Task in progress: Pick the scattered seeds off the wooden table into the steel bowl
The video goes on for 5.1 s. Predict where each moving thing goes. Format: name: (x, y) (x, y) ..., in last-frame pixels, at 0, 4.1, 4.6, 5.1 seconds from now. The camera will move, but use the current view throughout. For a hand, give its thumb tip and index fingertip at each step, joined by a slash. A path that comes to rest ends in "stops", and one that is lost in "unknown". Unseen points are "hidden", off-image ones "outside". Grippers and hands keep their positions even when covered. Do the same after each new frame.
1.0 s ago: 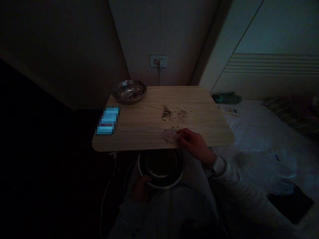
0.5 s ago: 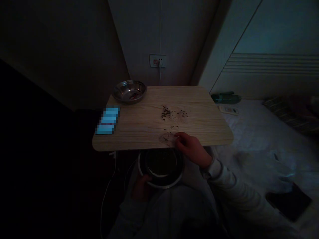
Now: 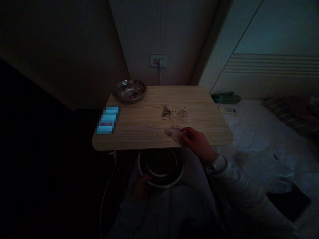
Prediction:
clear plastic scraper: (173, 133) (154, 122) (157, 123) (156, 124)
small dark seeds: (170, 115) (160, 125) (159, 127) (157, 128)
right hand: (183, 136)/(179, 132) (161, 120)/(157, 118) (165, 123)/(161, 121) (165, 123)/(162, 122)

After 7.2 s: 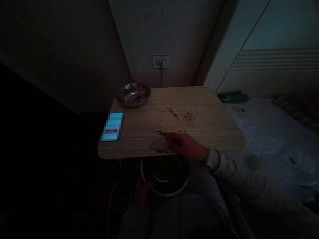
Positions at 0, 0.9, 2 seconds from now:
clear plastic scraper: (159, 144) (153, 140) (157, 132)
small dark seeds: (163, 143) (178, 117) (178, 117)
left hand: (154, 181)/(152, 168) (152, 181)/(150, 177) (154, 182)/(153, 170)
right hand: (171, 145)/(165, 141) (162, 140)/(157, 136) (163, 127)/(157, 127)

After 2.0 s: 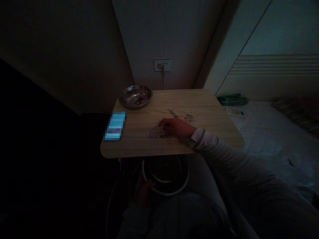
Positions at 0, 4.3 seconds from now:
clear plastic scraper: (158, 132) (157, 123)
right hand: (163, 127)/(158, 127) (164, 120)/(159, 119)

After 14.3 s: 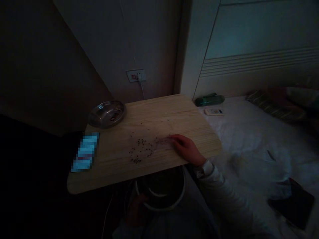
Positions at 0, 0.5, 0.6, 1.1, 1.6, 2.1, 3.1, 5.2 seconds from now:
clear plastic scraper: (164, 144) (163, 144) (162, 145) (159, 148) (160, 148) (161, 148) (161, 151) (162, 152)
white-rimmed steel bowl: (159, 187) (158, 184) (157, 183) (154, 191) (152, 187) (155, 191) (157, 190) hidden
left hand: (147, 196)/(145, 189) (148, 194)/(148, 190) (146, 195)/(146, 191) (144, 203)/(143, 195) (144, 200)/(140, 200) (146, 200)/(144, 200) (149, 201)/(146, 201) unknown
right hand: (172, 141)/(168, 138) (171, 141)/(167, 139) (170, 143)/(165, 140) (166, 145)/(163, 142) (167, 145)/(163, 143) (167, 146)/(163, 143) (169, 146)/(165, 145) (169, 148)/(166, 146)

